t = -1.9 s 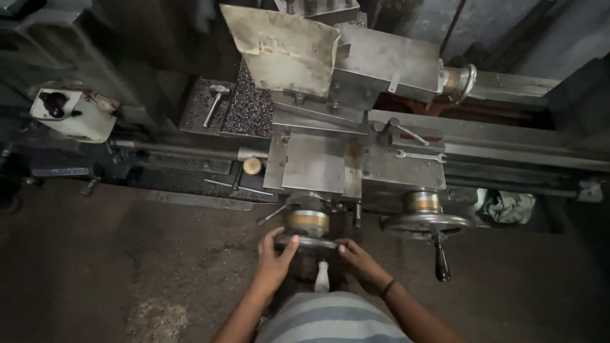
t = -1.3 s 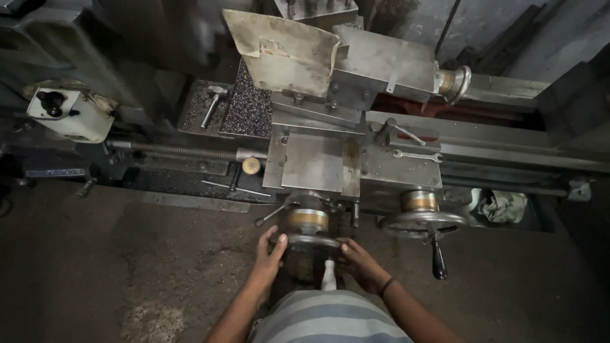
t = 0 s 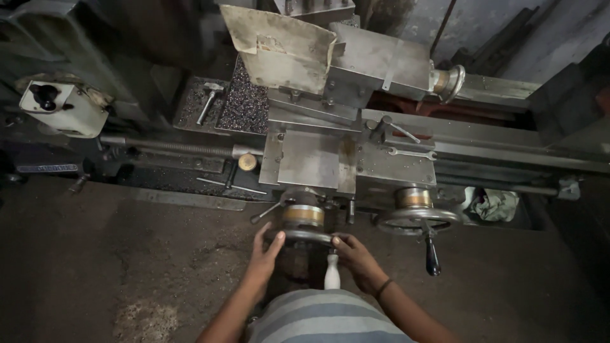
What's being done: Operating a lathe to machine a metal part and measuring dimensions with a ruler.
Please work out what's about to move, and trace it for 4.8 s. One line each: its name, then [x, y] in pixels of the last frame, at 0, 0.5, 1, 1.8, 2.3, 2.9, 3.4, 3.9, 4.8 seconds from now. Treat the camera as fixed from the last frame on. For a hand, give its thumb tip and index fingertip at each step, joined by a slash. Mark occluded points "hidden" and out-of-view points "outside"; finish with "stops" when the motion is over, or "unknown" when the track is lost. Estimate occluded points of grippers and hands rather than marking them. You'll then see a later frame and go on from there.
left hand: [281, 235]/[269, 225] [290, 236]/[275, 224] [266, 235]/[270, 231] [301, 242]/[282, 224] [270, 235]/[269, 226] [280, 232]/[270, 223] [304, 242]/[287, 223] [269, 236]/[273, 232] [285, 235]/[281, 227]

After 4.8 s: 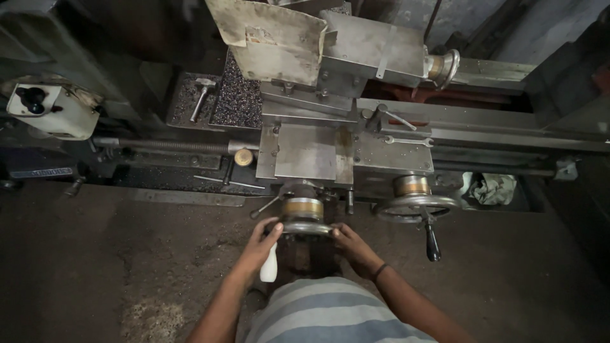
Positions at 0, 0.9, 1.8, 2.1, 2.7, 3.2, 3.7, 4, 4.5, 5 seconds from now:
left hand: [280, 227]/[276, 220] [291, 231]/[277, 221] [269, 229]/[267, 223] [282, 226]/[270, 219] [278, 229]/[272, 220] [269, 225]/[268, 221] [293, 229]/[271, 217] [290, 228]/[270, 218] [273, 231]/[265, 223] [273, 230]/[261, 223]

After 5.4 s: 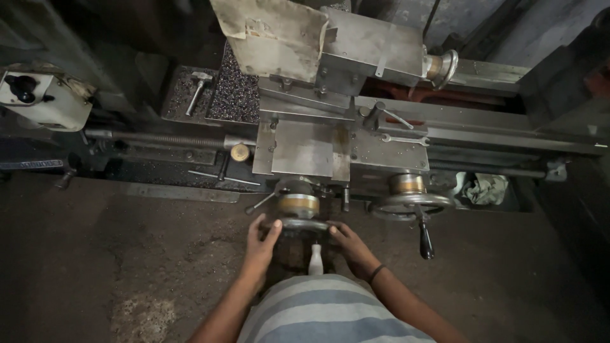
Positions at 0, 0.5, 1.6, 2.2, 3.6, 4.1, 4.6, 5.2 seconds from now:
left hand: [278, 225]/[264, 215] [279, 224]/[265, 217] [276, 226]/[267, 217] [290, 224]/[273, 212] stops

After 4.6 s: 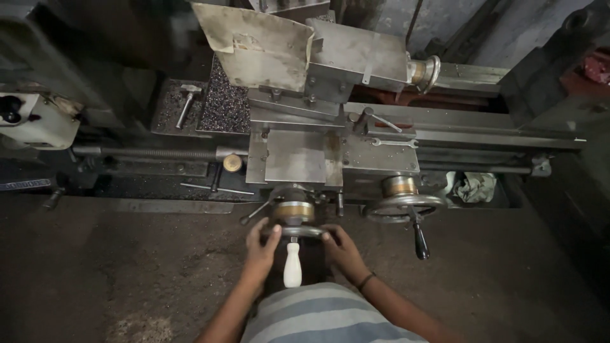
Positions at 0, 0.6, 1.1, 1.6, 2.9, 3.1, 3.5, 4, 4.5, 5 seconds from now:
left hand: [277, 229]/[266, 219] [274, 227]/[263, 221] [266, 228]/[267, 224] [255, 229]/[258, 230] [271, 234]/[266, 226] [275, 235]/[263, 226] [286, 240]/[271, 224] [259, 231]/[262, 232] [269, 231]/[264, 226] [271, 237]/[264, 225]

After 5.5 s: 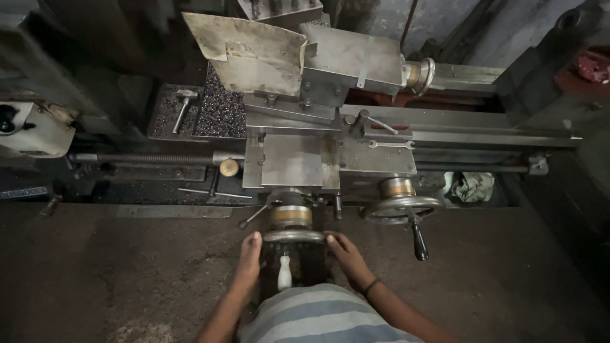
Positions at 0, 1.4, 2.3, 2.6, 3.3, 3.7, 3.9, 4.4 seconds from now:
left hand: [255, 235]/[257, 234] [296, 246]/[284, 223] [284, 247]/[266, 230] [276, 245]/[264, 230] [281, 244]/[265, 231] [271, 245]/[261, 235] [259, 241]/[260, 235] [275, 240]/[262, 229]
right hand: [331, 238]/[323, 234] [317, 244]/[317, 232] [320, 243]/[317, 238] [330, 245]/[324, 242] [317, 240]/[317, 239] [328, 248]/[323, 244] [332, 244]/[322, 244] [319, 240]/[317, 239]

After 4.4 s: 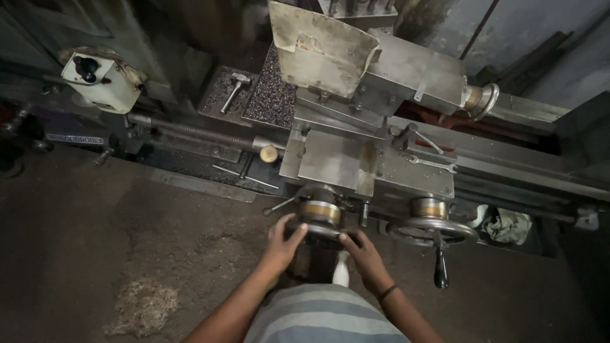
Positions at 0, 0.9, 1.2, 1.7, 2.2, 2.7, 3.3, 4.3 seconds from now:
left hand: [302, 227]/[291, 215] [284, 223]/[285, 219] [281, 225]/[282, 222] [308, 233]/[292, 218] [292, 227]/[287, 219] [294, 225]/[284, 218] [295, 225]/[290, 218] [304, 228]/[292, 214]

